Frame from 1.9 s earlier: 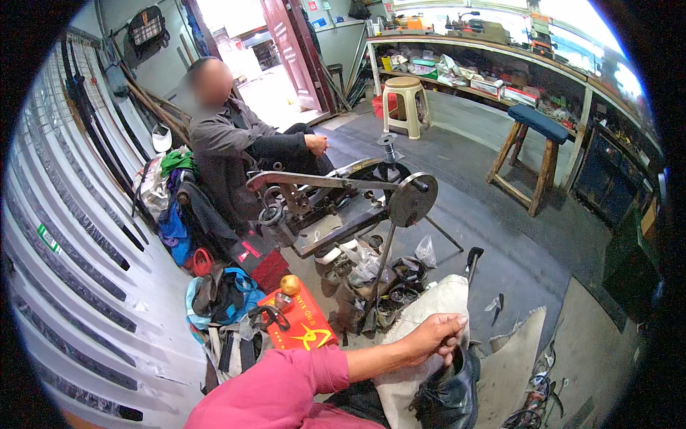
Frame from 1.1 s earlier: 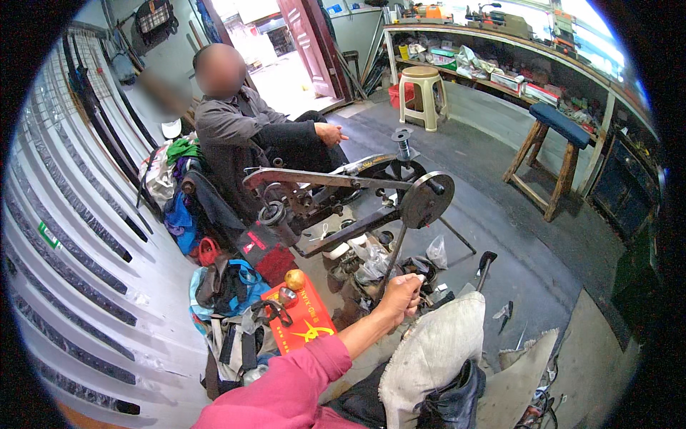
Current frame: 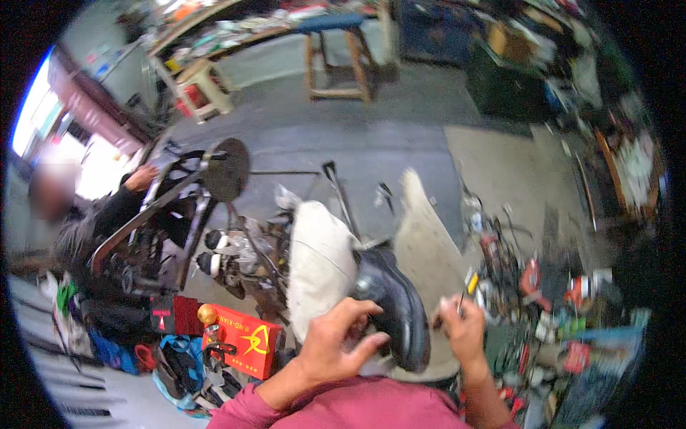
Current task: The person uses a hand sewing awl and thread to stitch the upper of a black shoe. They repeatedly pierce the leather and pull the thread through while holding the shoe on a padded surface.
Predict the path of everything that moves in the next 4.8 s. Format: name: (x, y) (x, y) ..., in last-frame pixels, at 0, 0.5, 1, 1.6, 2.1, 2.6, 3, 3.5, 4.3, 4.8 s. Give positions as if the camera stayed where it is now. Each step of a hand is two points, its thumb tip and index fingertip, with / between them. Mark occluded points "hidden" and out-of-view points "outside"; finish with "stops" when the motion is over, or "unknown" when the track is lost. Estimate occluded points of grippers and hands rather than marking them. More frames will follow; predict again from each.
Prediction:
black leather shoe: (392, 307) (386, 301) (390, 303) (384, 295) (386, 286) (384, 285) (393, 301) (394, 296) (363, 295) (358, 290)
hand sewing awl: (461, 306) (435, 349) (424, 360) (428, 344) (431, 338) (425, 338) (446, 342) hidden hidden hidden
left hand: (383, 337)/(376, 309) (415, 357)/(393, 326) (415, 356)/(395, 326) (408, 348)/(394, 333) (413, 340)/(400, 326) (410, 340)/(399, 325) (350, 286)/(341, 281) (403, 318)/(403, 319) (439, 329)/(431, 333) (434, 324)/(427, 333)
right hand: (445, 303)/(443, 318) (439, 359)/(438, 337) (423, 369)/(420, 344) (442, 350)/(430, 344) (435, 342)/(424, 332) (429, 342)/(420, 337) (453, 350)/(441, 339) (462, 338)/(454, 329) (449, 335)/(441, 326) (440, 328)/(432, 326)

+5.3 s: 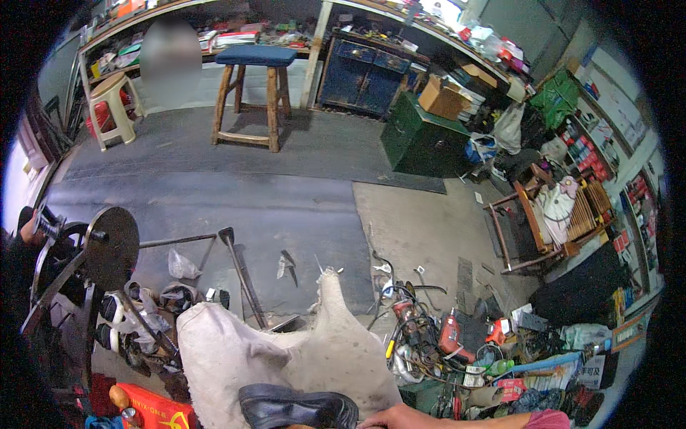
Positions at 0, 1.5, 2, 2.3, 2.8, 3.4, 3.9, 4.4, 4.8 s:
black leather shoe: (298, 409) (335, 425) outside (338, 426) (337, 421) (327, 426) (323, 416) stops
hand sewing awl: hidden (401, 422) (407, 421) hidden hidden hidden hidden (420, 406) (433, 421)
tan sewing thread: hidden hidden hidden hidden hidden hidden hidden (396, 417) (414, 428)
left hand: outside (293, 416)/(300, 404) outside (308, 423)/(312, 421) (360, 419)/(369, 423) outside/(361, 428) (325, 419)/(332, 412) (317, 417)/(323, 407) (306, 393)/(316, 399)
right hand: outside (400, 427)/(390, 423) (405, 422)/(398, 419) (404, 423)/(394, 419) (406, 428)/(401, 427) outside outside/(379, 428) (404, 420)/(417, 410) (452, 401)/(435, 409)

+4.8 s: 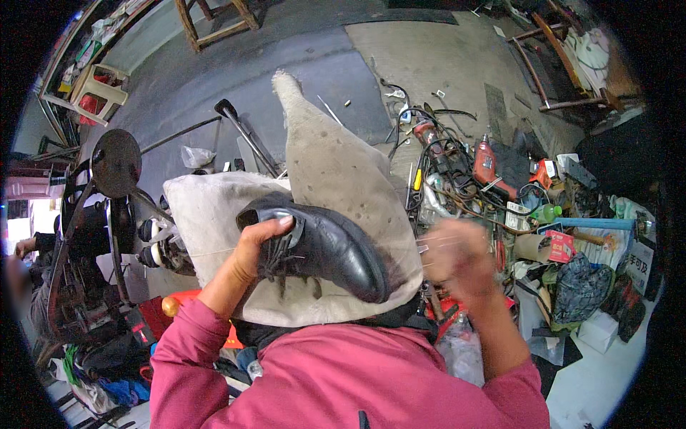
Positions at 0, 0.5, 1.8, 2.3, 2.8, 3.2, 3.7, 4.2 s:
black leather shoe: (319, 247) (327, 251) (336, 255) (318, 253) (322, 250) (322, 250) (320, 255) (305, 257)
hand sewing awl: (439, 247) (413, 257) (401, 258) (505, 226) (448, 237) (432, 253) (410, 273) (387, 294)
tan sewing thread: (407, 252) hidden (303, 221) (305, 220) (185, 264) (177, 258) (234, 254) (212, 282)
left hand: (286, 217)/(303, 225) (280, 264)/(280, 249) (371, 265)/(374, 256) (366, 245)/(360, 246) (118, 250)/(134, 253) (120, 262)/(126, 257) (144, 242)/(149, 245) (141, 253)/(144, 252)
right hand: (463, 215)/(440, 227) (372, 282)/(402, 266) (404, 265)/(396, 254) (521, 203)/(506, 194) (437, 233)/(423, 244) (398, 237)/(393, 236) (371, 288)/(408, 278) (348, 304)/(380, 301)

